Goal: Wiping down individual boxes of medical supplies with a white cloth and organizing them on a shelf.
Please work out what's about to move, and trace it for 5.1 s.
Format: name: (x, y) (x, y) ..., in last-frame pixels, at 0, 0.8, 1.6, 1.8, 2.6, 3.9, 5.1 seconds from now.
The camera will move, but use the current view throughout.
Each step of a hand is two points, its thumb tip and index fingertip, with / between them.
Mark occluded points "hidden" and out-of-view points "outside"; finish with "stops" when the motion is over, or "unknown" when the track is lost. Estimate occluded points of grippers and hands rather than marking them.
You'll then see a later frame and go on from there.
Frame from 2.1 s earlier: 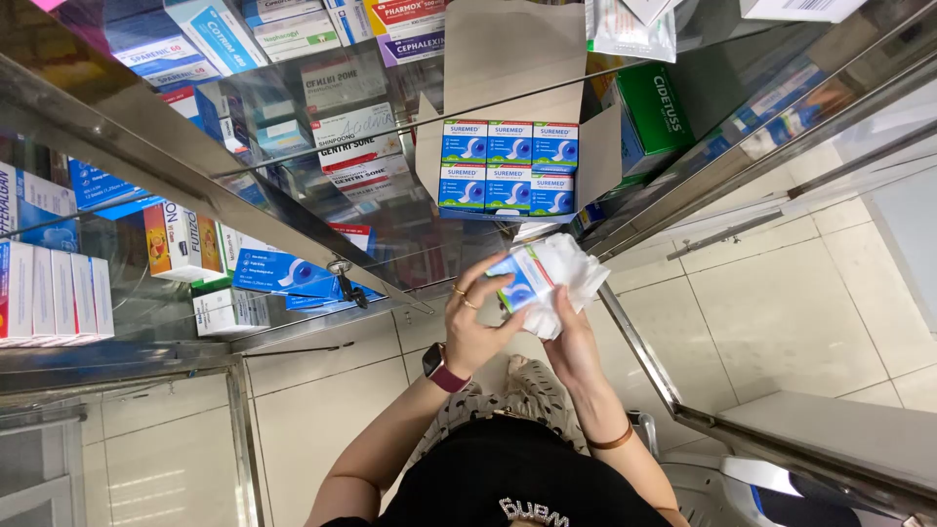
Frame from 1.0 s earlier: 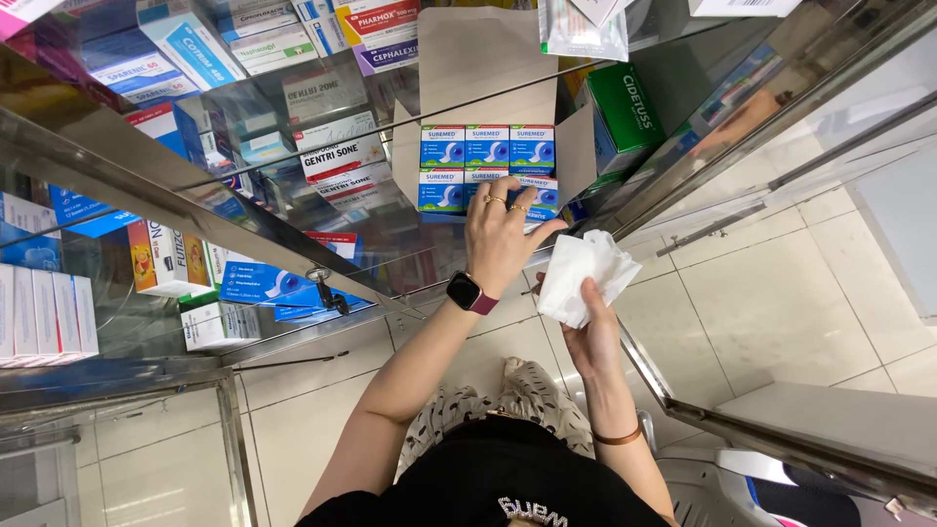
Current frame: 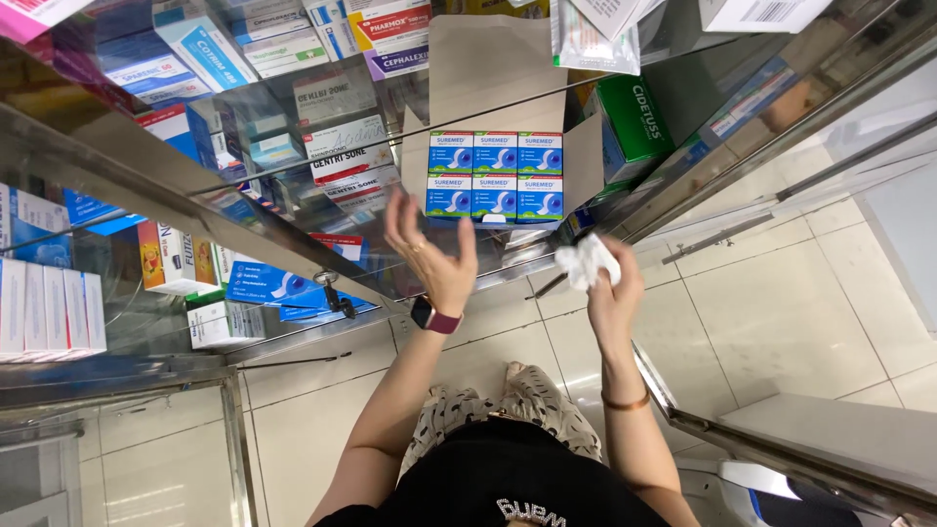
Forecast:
white cloth: (587, 262) (511, 234) (499, 272) (499, 272) (509, 261) (509, 266) (553, 227)
left hand: (465, 217)/(413, 196) (457, 147)/(414, 83) (456, 202)/(456, 192) (459, 211)/(457, 199) (485, 230)/(473, 228) (487, 233)/(468, 231) (477, 225)/(439, 181)
right hand: (602, 269)/(598, 240) (532, 244)/(517, 196) (521, 290)/(492, 245) (522, 290)/(492, 246) (529, 280)/(507, 238) (531, 282)/(505, 244) (531, 224)/(550, 201)

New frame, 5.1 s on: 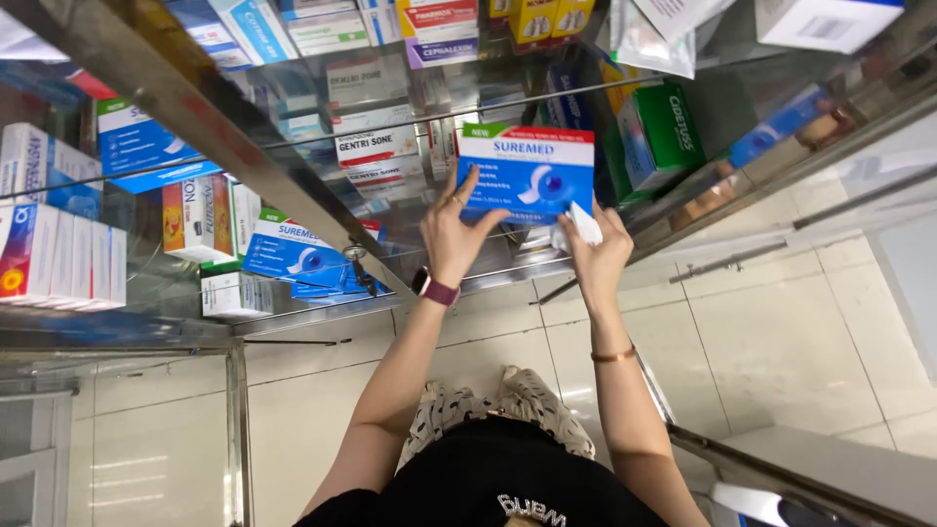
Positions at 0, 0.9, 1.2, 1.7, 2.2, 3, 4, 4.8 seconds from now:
white cloth: (583, 224) (595, 297) (593, 386) (501, 410) (340, 357) (359, 335) (405, 344) (413, 383)
large blue Suremed carton: (526, 173) (535, 239) (536, 300) (391, 356) (225, 332) (132, 118) stops
large blue Suremed carton: (297, 250) (297, 250) (297, 250) (297, 250) (297, 250) (297, 250) (297, 250) (327, 374)
left hand: (508, 215)/(475, 167) (510, 299)/(474, 257) (515, 360)/(445, 295) (406, 415)/(297, 405) (222, 384)/(166, 383) (119, 121)/(74, 149) (312, 273)/(302, 284) (313, 373)/(309, 353)
right hand: (561, 219)/(582, 198) (590, 275)/(599, 242) (585, 366)/(617, 311) (447, 420)/(493, 351) (315, 359)/(314, 307) (343, 332)/(355, 278) (393, 341)/(391, 332) (398, 387)/(402, 342)

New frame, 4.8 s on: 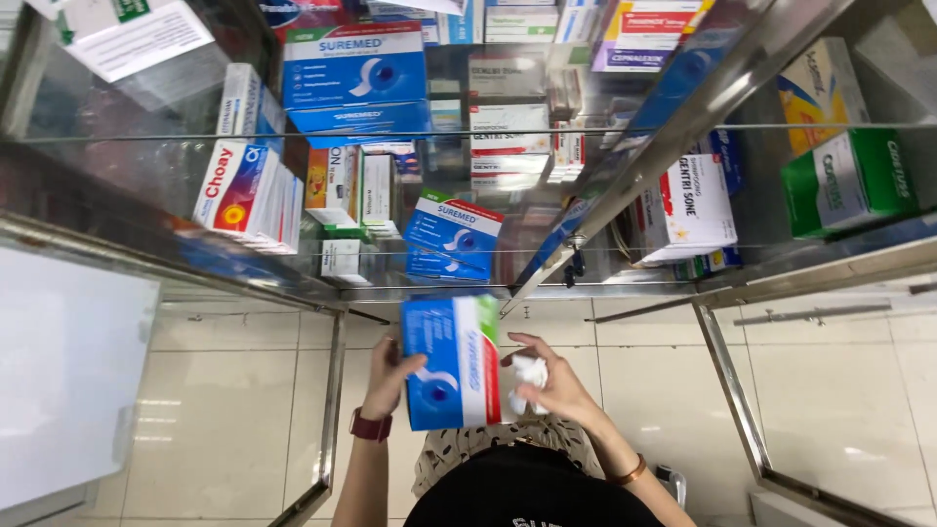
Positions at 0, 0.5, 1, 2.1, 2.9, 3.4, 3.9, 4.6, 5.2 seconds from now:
white cloth: (527, 382) (588, 374) (686, 368) (645, 263) (646, 228) (734, 199) (717, 242) (749, 286) (740, 238)
large blue Suremed carton: (451, 362) (528, 361) (620, 350) (631, 222) (626, 220) (660, 223) (681, 219) (658, 212) (653, 200)
left hand: (424, 359)/(414, 339) (308, 228)/(233, 188) (499, 362)/(489, 354) (601, 277)/(595, 255) (597, 281)/(592, 259) (615, 288)/(597, 296) (633, 230)/(637, 187) (630, 213)/(609, 165) (588, 155)/(552, 129)
right hand: (514, 384)/(515, 340) (555, 377)/(556, 346) (653, 364)/(655, 325) (626, 304)/(679, 206) (646, 272)/(681, 171) (765, 206)/(770, 187) (694, 245)/(718, 229) (729, 271)/(723, 274) (721, 230)/(746, 197)

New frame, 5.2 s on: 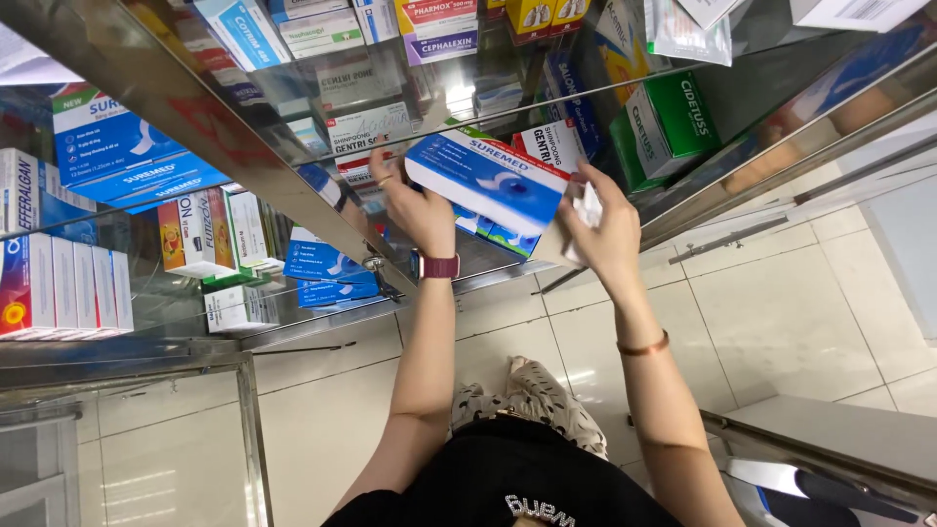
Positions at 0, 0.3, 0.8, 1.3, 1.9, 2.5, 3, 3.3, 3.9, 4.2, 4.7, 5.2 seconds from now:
white cloth: (586, 209) (581, 170) (580, 145) (551, 161) (558, 148) (649, 130) (550, 130) (491, 154) (553, 111) (597, 112) (657, 112) (603, 130)
large blue Suremed carton: (489, 190) (493, 193) (493, 122) (481, 117) (490, 108) (487, 85) (468, 127) (413, 152) (450, 107) (523, 117) (561, 141) (509, 129)
left hand: (426, 156)/(379, 139) (389, 168)/(376, 168) (500, 183)/(455, 159) (468, 141)/(493, 128) (464, 188)/(471, 180) (539, 200)/(484, 149) (585, 239)/(577, 211) (558, 225)/(556, 185) (490, 215)/(480, 192) (459, 196)/(452, 164) (519, 163)/(510, 136) (479, 203)/(467, 183)
right hand: (568, 205)/(581, 169) (575, 170)/(585, 160) (573, 105)/(569, 97) (548, 146)/(562, 123) (542, 139)/(578, 93) (573, 76)/(584, 28) (552, 113)/(563, 86) (487, 133)/(498, 105) (544, 67)/(550, 40) (647, 81)/(646, 76) (658, 123)/(666, 102) (575, 99)/(603, 83)

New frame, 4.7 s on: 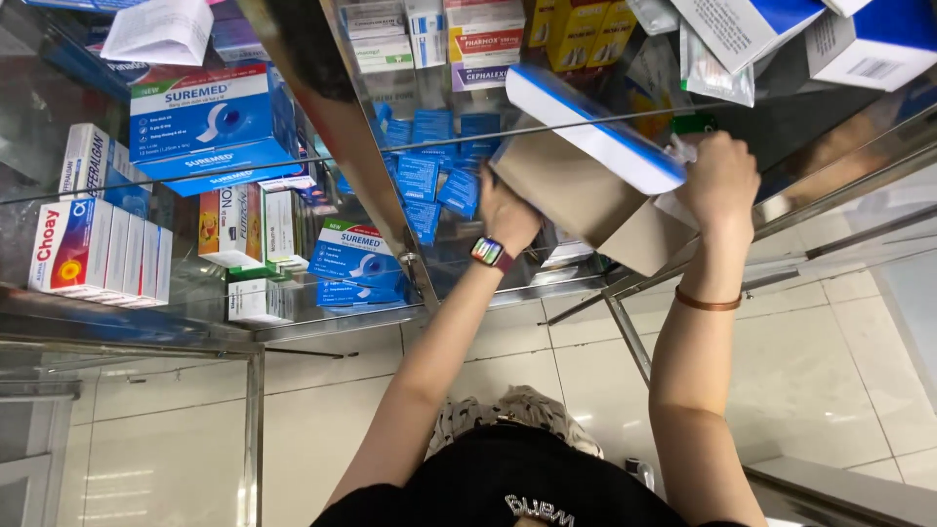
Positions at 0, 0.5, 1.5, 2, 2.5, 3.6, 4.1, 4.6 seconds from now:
white cloth: (681, 151) (629, 163) (638, 118) (609, 164) (636, 130) (580, 166) (573, 146) (565, 247)
large blue Suremed carton: (589, 168) (540, 153) (553, 151) (548, 158) (563, 156) (549, 186) stops
small blue Suremed box: (461, 192) (461, 192) (461, 192) (486, 184) (479, 185) (511, 245) (492, 235) (545, 278)
left hand: (546, 186)/(540, 160) (505, 219)/(496, 199) (484, 127)/(464, 120) (491, 207)/(464, 167) (501, 191)/(445, 163) (494, 234)/(466, 193) (468, 222)/(494, 199) (564, 299)/(544, 237)
right hand: (681, 160)/(690, 142) (604, 131)/(632, 120) (636, 110)/(680, 89) (615, 157)/(611, 130) (638, 90)/(655, 53) (521, 160)/(530, 112) (558, 148)/(586, 95) (580, 255)/(578, 217)

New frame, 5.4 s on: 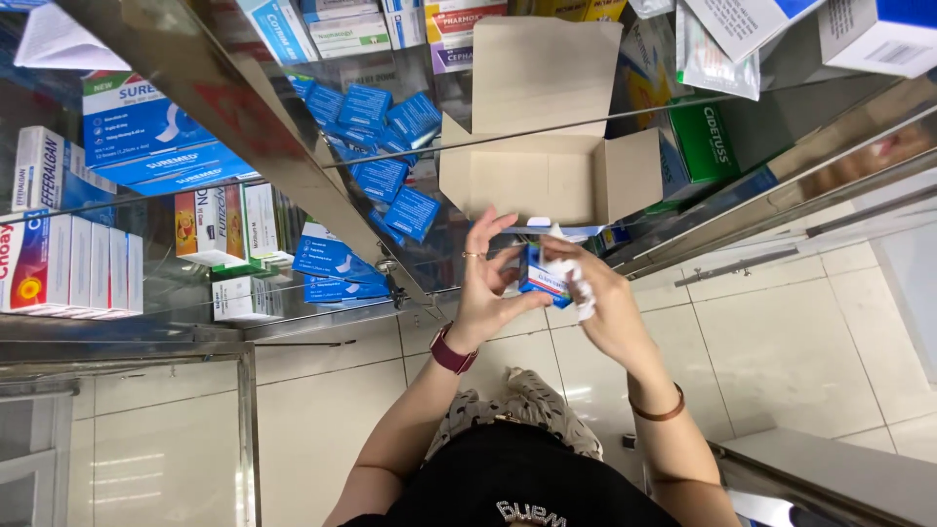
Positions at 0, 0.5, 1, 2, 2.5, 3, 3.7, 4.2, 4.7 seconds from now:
white cloth: (574, 283) (601, 263) (603, 281) (558, 185) (542, 182) (551, 228) (582, 268) (515, 302) (525, 304)
small blue Suremed box: (545, 275) (556, 285) (554, 298) (496, 156) (485, 153) (487, 160) stops
small blue Suremed box: hidden hidden hidden hidden hidden (505, 360) (517, 278) (498, 256) (499, 276)
left hand: (550, 304)/(496, 213) (567, 332)/(549, 266) (550, 334)/(535, 264) (394, 340)/(383, 308) (384, 262)/(351, 218) (516, 393)/(480, 339) (498, 289)/(507, 250) (488, 280)/(505, 249) (513, 300)/(493, 249)
right hand: (555, 287)/(547, 260) (562, 283)/(568, 249) (605, 270)/(575, 265) (508, 146)/(511, 147) (495, 177)/(514, 151) (582, 191)/(579, 146) (578, 259)/(613, 212) (524, 297)/(522, 270) (512, 310)/(516, 267)

